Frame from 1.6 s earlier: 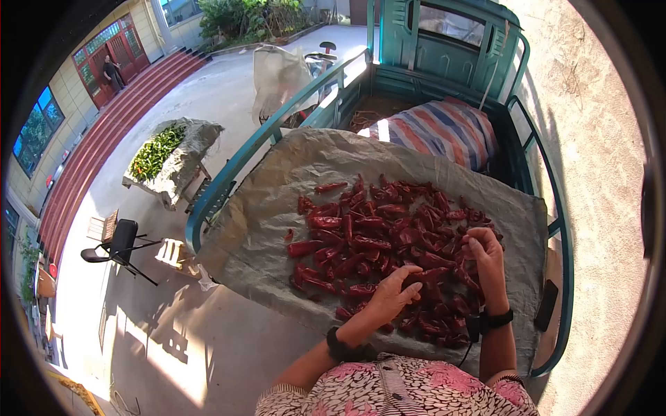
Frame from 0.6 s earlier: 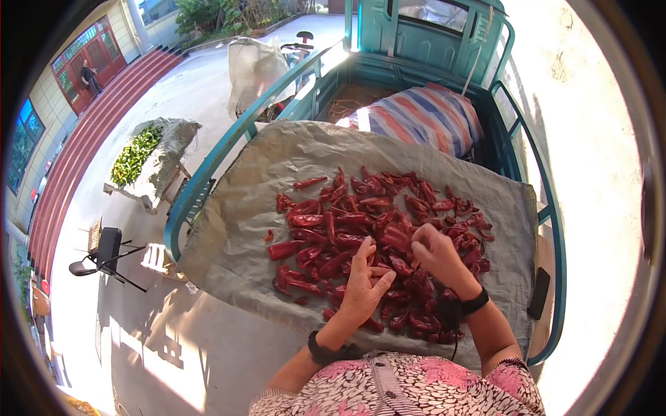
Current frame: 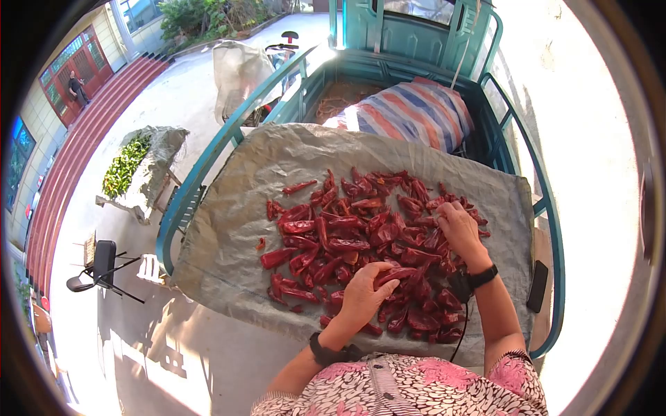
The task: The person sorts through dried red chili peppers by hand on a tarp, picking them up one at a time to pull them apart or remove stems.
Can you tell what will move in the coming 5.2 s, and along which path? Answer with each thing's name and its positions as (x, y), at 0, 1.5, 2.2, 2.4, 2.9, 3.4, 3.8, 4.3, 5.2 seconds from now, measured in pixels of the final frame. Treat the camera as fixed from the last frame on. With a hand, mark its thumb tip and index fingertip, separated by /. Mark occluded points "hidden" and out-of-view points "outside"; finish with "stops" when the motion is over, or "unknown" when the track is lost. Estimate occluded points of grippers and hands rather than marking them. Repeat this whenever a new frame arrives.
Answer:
pointed dried red chili: hidden hidden hidden hidden (403, 270) (418, 333) (418, 333) hidden hidden
wide dried red chili: hidden hidden hidden hidden hidden hidden hidden (404, 319) (357, 326)
left hand: (396, 284)/(388, 260) (411, 292)/(410, 258) (392, 306)/(396, 290) (386, 303)/(389, 287) (403, 284)/(403, 269) (396, 298)/(396, 281) (390, 309)/(388, 292) (406, 332)/(404, 317) (343, 249)/(340, 239)
right hand: (444, 219)/(440, 208) (431, 216)/(431, 207) (406, 214)/(406, 202) (408, 214)/(410, 201) (415, 275)/(410, 270) (447, 265)/(452, 252) (407, 312)/(415, 287) (412, 303)/(407, 304) (412, 309)/(412, 297)

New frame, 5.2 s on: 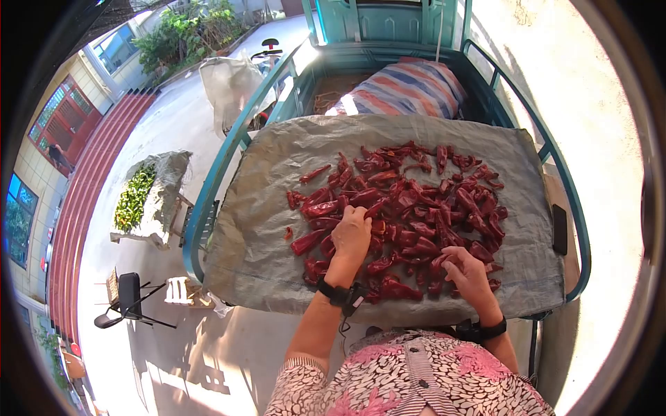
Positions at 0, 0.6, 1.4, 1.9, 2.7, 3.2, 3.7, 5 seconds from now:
thick dried red chili: (307, 241) (307, 241) (307, 241) (307, 241) (307, 241) (307, 241) (294, 233) hidden
slim dried red chili: hidden hidden hidden hidden (359, 199) (393, 247) (381, 260) hidden
left hand: (369, 219)/(365, 211) (398, 210)/(393, 202) (412, 262)/(402, 236) (324, 211)/(313, 199) (347, 217)/(345, 208) (379, 257)/(378, 243) (323, 235)/(319, 222) (303, 257)/(290, 238)
right hand: (447, 263)/(444, 251) (433, 257)/(428, 248) (419, 243)/(415, 231) (455, 216)/(459, 196) (410, 230)/(406, 216) (410, 229)/(401, 230) (432, 221)/(426, 212) (419, 238)/(412, 237)

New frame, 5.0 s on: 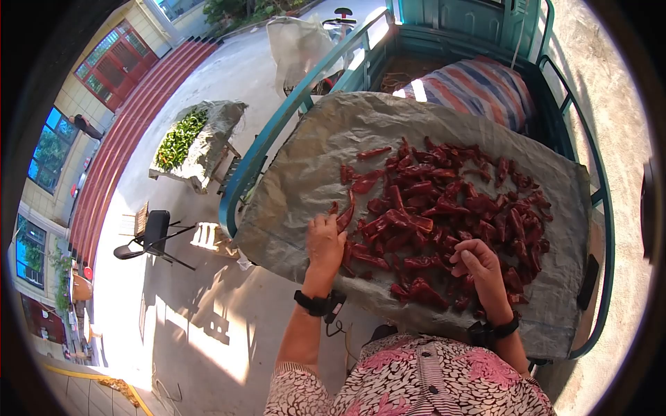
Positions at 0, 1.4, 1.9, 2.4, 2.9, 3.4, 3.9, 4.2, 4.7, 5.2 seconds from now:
dried red chili: (346, 215) (433, 261) (459, 217) hidden hidden hidden hidden hidden hidden hidden
left hand: (343, 235)/(335, 213) (422, 269)/(424, 257) (360, 263)/(368, 246) (402, 278)/(404, 269) (363, 248)/(355, 225) (402, 254)/(403, 246) (397, 278)/(399, 273) (360, 236)/(360, 224) (395, 204)/(402, 194) (451, 277)/(460, 261)
right hand: (465, 250)/(458, 247) (443, 261)/(441, 252) (473, 237)/(469, 230) (433, 276)/(430, 268) (456, 272)/(449, 271) (446, 287)/(442, 282) (464, 288)/(459, 284) (472, 300)/(466, 296) (484, 283)/(479, 278) (469, 262)/(463, 258)

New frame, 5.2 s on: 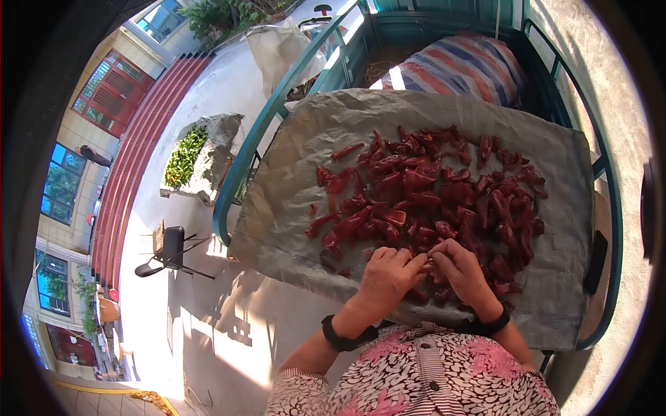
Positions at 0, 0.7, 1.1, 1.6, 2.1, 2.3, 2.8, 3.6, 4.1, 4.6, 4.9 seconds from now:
slim dried red chili: hidden (412, 286) (416, 288) (362, 243) hidden hidden hidden hidden hidden hidden hidden
dried red chili: hidden hidden hidden hidden hidden (384, 235) (416, 253) hidden hidden hidden hidden
long dried red chili: hidden hidden hidden hidden hidden hidden hidden hidden hidden (416, 196) (398, 243)
left hand: (418, 271)/(425, 254) (395, 289)/(400, 277) (402, 294)/(401, 284) (350, 254)/(348, 240) (360, 214)/(354, 205) (386, 237)/(381, 228) (374, 226)/(371, 217) (386, 257)/(385, 250) (352, 227)/(352, 207) (398, 200)/(398, 183) (395, 247)/(393, 234)
right hand: (436, 255)/(430, 251) (440, 281)/(435, 275) (431, 286)/(427, 283) (432, 283)/(425, 281) (431, 281)/(425, 279) (428, 271)/(423, 267) (442, 251)/(438, 250) (433, 242)/(430, 229) (437, 248)/(427, 245) (427, 258)/(419, 251) (427, 244)/(421, 236)

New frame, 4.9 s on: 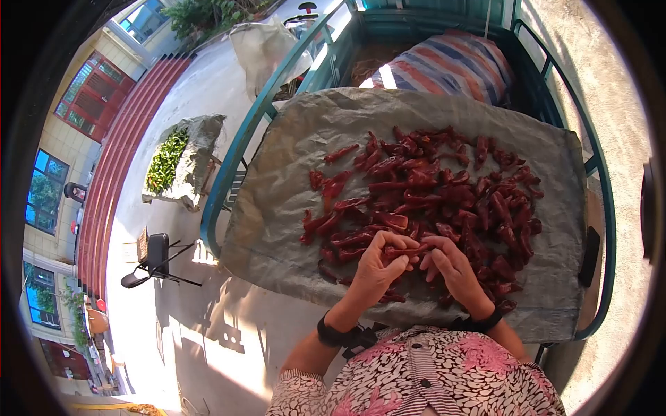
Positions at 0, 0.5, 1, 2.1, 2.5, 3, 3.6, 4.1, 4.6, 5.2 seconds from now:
flat dried red chili: hidden hidden hidden hidden hidden (423, 237) (416, 287) (377, 267) (368, 255) (368, 255)
left hand: (404, 256)/(402, 243) (397, 247)/(396, 229) (380, 193)/(384, 180) (344, 181)/(337, 174) (379, 176)/(377, 164) (407, 242)/(412, 238) (401, 292)/(409, 284) (375, 289)/(375, 274) (427, 293)/(431, 277) (428, 311)/(433, 290)
right hand: (435, 250)/(427, 243) (445, 255)/(438, 250) (437, 272)/(431, 268) (450, 261)/(442, 261) (442, 264)/(435, 264) (458, 242)/(450, 235) (443, 287)/(432, 286) (517, 276)/(522, 266) (512, 277)/(520, 269) (478, 302)/(471, 301)

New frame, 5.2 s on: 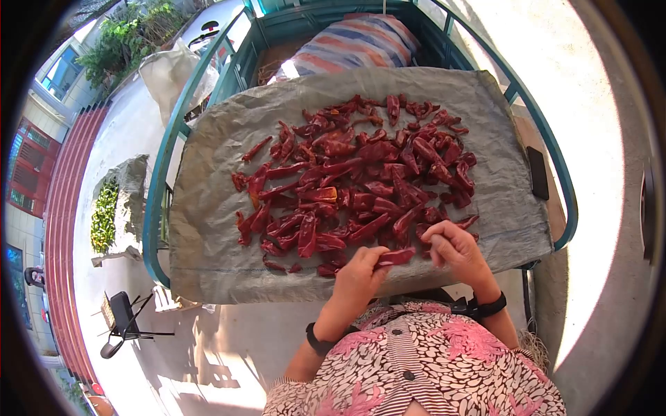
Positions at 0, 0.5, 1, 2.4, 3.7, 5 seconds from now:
glossy dried red chili: (396, 256) (326, 200) (326, 200) (326, 200) hidden hidden
left hand: (387, 269)/(384, 246) (365, 245)/(356, 221) (397, 240)/(391, 220) (329, 228)/(312, 206) (382, 229)/(381, 208) (409, 251)/(396, 234)
right hand: (433, 239)/(426, 241) (422, 216)/(417, 205) (433, 218)/(427, 215) (449, 167)/(443, 163) (441, 171)/(435, 170) (454, 171)/(447, 167)

